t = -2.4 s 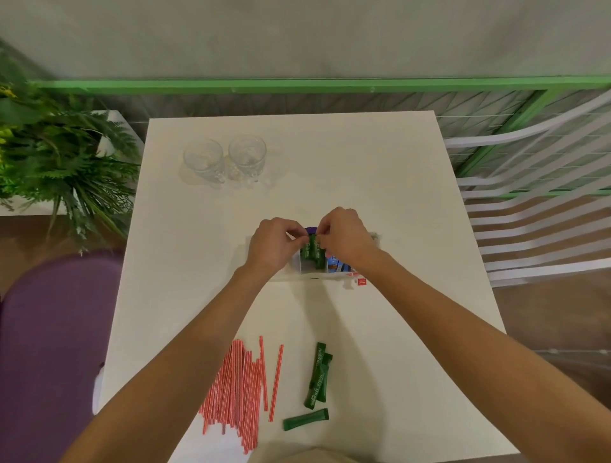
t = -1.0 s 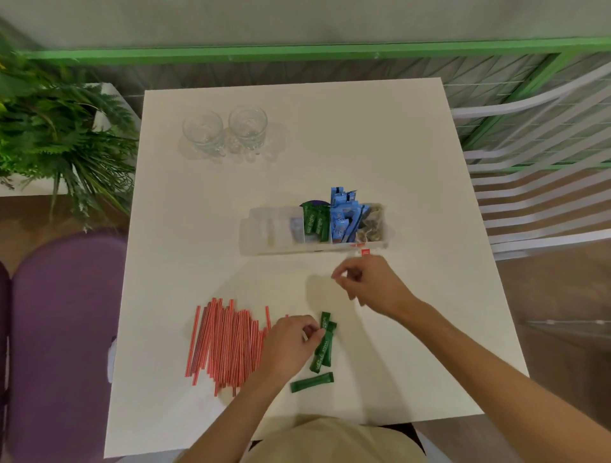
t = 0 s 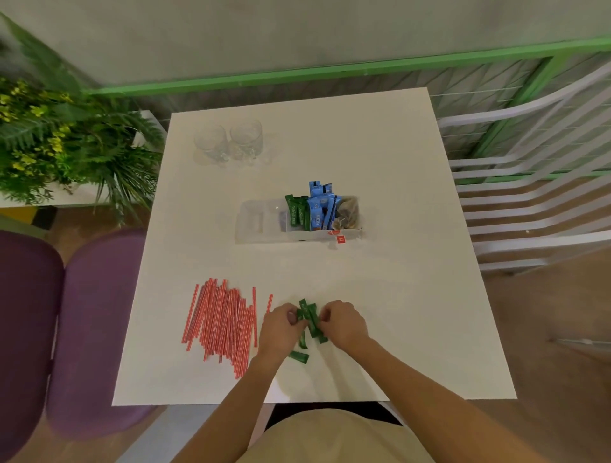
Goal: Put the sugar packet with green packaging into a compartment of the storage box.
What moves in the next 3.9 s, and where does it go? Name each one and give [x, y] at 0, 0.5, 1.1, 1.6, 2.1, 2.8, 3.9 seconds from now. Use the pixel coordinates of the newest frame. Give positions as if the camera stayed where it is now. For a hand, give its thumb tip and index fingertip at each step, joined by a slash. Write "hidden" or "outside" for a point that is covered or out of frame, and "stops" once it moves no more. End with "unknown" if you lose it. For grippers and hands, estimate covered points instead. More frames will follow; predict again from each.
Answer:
pair of green sugar packets: [305, 322] [309, 324] [292, 274] [282, 208] [287, 214] [297, 212] hidden
green sugar packet: [318, 325] [327, 314] [318, 278] [314, 245] [313, 236] [313, 245] [299, 240]
left hand: [308, 320]/[303, 316] [312, 317]/[306, 306] [292, 270]/[291, 269] [285, 204]/[285, 204] [288, 209]/[290, 208] [301, 215]/[294, 212] [294, 233]/[295, 231]
right hand: [322, 323]/[319, 323] [338, 314]/[330, 318] [324, 285]/[323, 274] [319, 250]/[316, 228] [316, 239]/[315, 235] [316, 247]/[318, 245] [302, 243]/[300, 240]

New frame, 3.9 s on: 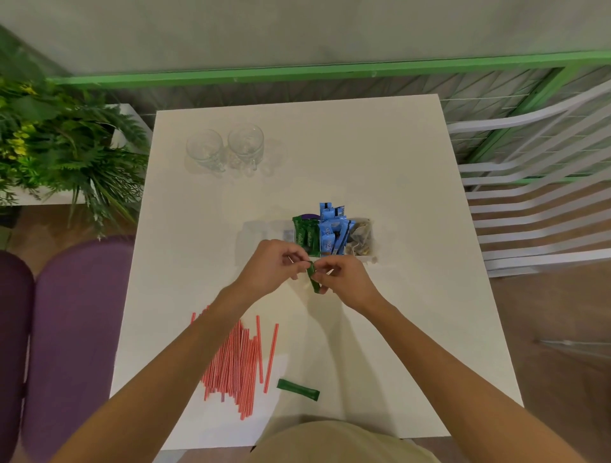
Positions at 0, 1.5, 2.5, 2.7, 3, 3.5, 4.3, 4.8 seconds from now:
green sugar packet: [313, 276] [303, 240] hidden hidden hidden hidden hidden hidden
green sugar packet: [298, 389] [298, 389] [307, 391] [307, 391] [309, 380] [316, 368] [305, 233] [307, 240]
left hand: [307, 265]/[307, 263] [306, 245]/[300, 248] [310, 391]/[318, 377] [305, 392]/[318, 376] [312, 381]/[318, 370] [320, 360]/[320, 353] [307, 227]/[304, 224] [307, 240]/[306, 233]
right hand: [314, 274]/[312, 271] [310, 273]/[303, 252] [333, 340]/[326, 341] [336, 353]/[327, 356] [336, 365]/[327, 367] [326, 349]/[325, 350] [337, 291]/[331, 298] [339, 303]/[331, 310]

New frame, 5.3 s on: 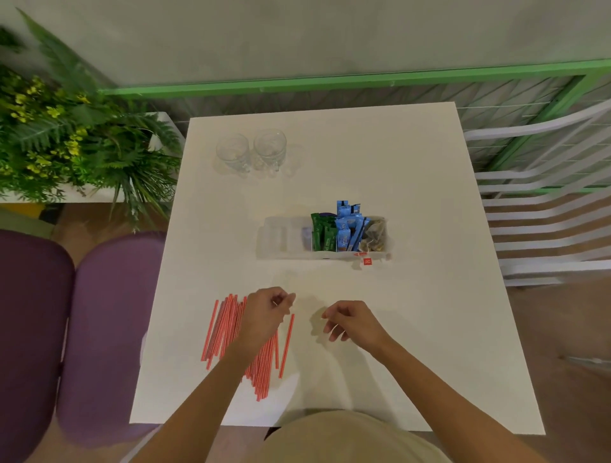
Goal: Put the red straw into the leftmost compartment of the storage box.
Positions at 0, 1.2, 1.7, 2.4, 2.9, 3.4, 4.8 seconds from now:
bunch of red straws: hidden [247, 337] [253, 343] [292, 326] [293, 338] [315, 341] [303, 335]
left hand: [293, 295]/[292, 306] [259, 332]/[250, 339] [264, 347]/[262, 348] [282, 334]/[287, 327] [277, 332]/[284, 333] [271, 333]/[257, 331] [291, 332]/[292, 335]
right hand: [330, 314]/[325, 321] [304, 356]/[301, 363] [287, 329]/[287, 326] [304, 321]/[301, 320] [307, 335]/[303, 334] [322, 339]/[318, 338] [313, 337]/[302, 337]

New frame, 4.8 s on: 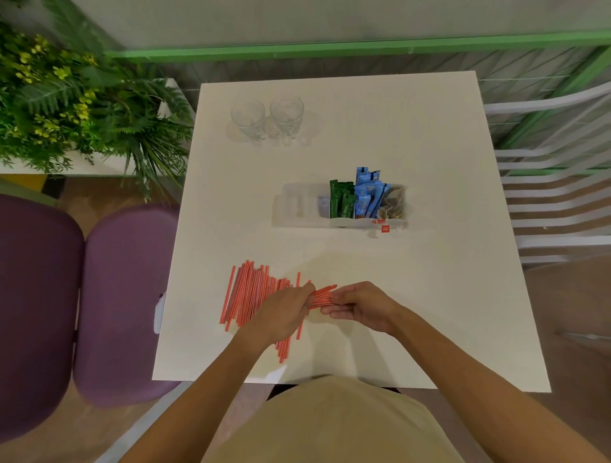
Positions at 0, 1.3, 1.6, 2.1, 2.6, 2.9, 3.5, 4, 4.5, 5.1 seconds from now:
bunch of red straws: [323, 298] [324, 290] [321, 288] [319, 281] [315, 280] [319, 275] [320, 210] [320, 176] [317, 197] [319, 199]
left hand: [312, 295]/[311, 298] [319, 290]/[321, 285] [331, 295]/[331, 279] [315, 284]/[318, 274] [318, 282]/[321, 273] [321, 284]/[319, 291] [309, 217]/[318, 221] [306, 213]/[309, 211] [310, 219]/[309, 212] [323, 208]/[320, 203]
right hand: [333, 299]/[322, 299] [333, 279]/[326, 282] [329, 277]/[329, 274] [334, 269]/[328, 270] [325, 268]/[320, 275] [321, 265]/[320, 267] [315, 210]/[314, 208] [324, 166]/[321, 167] [317, 185]/[315, 187] [318, 186]/[314, 184]

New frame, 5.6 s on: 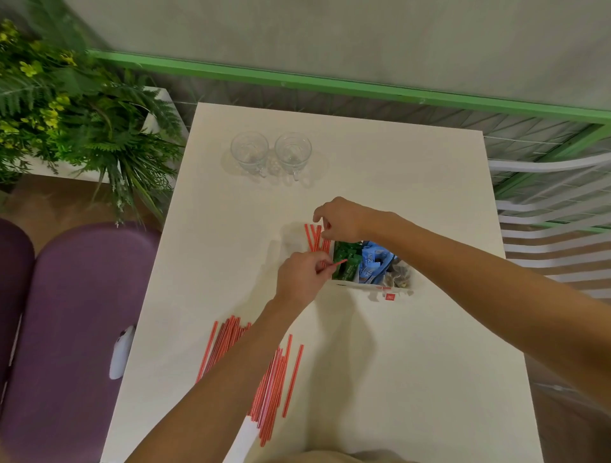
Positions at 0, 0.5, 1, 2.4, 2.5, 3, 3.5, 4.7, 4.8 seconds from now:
bunch of red straws: hidden hidden hidden [271, 372] [278, 371] [305, 361] [317, 347] [334, 238] [332, 245]
left hand: [335, 265]/[333, 265] [315, 239]/[314, 242] [283, 320]/[285, 322] [275, 378]/[273, 379] [284, 380]/[276, 392] [307, 365]/[302, 377] [316, 343]/[319, 350] [296, 242]/[299, 237] [298, 236]/[299, 225]
right hand: [324, 231]/[316, 218] [333, 222]/[322, 214] [315, 293]/[314, 297] [301, 353]/[301, 357] [291, 351]/[295, 353] [313, 351]/[310, 354] [321, 333]/[313, 343] [346, 219]/[345, 219] [342, 225]/[341, 225]

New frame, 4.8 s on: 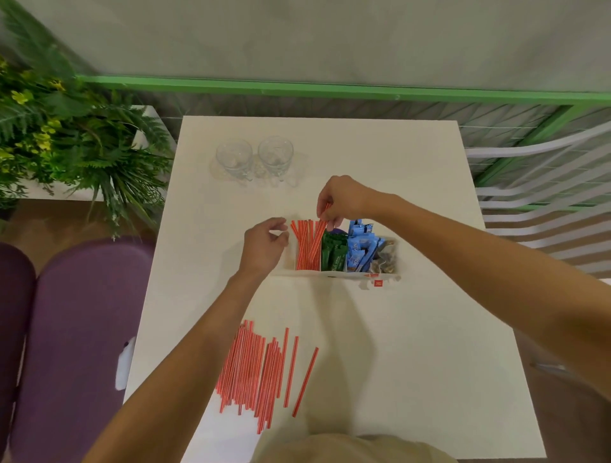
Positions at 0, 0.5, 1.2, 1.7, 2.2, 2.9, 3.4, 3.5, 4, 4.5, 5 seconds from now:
bunch of red straws: hidden hidden hidden hidden [267, 375] [263, 370] [294, 360] [297, 359] [303, 356] [317, 361] [312, 349]
red straw: [305, 382] [305, 382] [305, 382] [305, 382] [311, 392] [316, 380] [301, 370] [302, 369] hidden hidden hidden
left hand: [285, 232]/[285, 221] [294, 232]/[297, 212] [282, 288]/[293, 282] [268, 367]/[270, 361] [280, 372]/[271, 360] [272, 370]/[271, 364] [294, 355]/[301, 369] [296, 353]/[304, 367] [303, 354]/[311, 371] [319, 371]/[331, 369] [301, 340]/[310, 345]
right hand: [325, 218]/[324, 218] [320, 236]/[318, 240] [318, 220]/[318, 215] [325, 370]/[315, 360] [315, 375]/[301, 369] [319, 371]/[317, 372] [305, 367]/[303, 372] [305, 368]/[305, 373] [328, 335]/[327, 339] [312, 354]/[313, 353] [324, 343]/[317, 348]

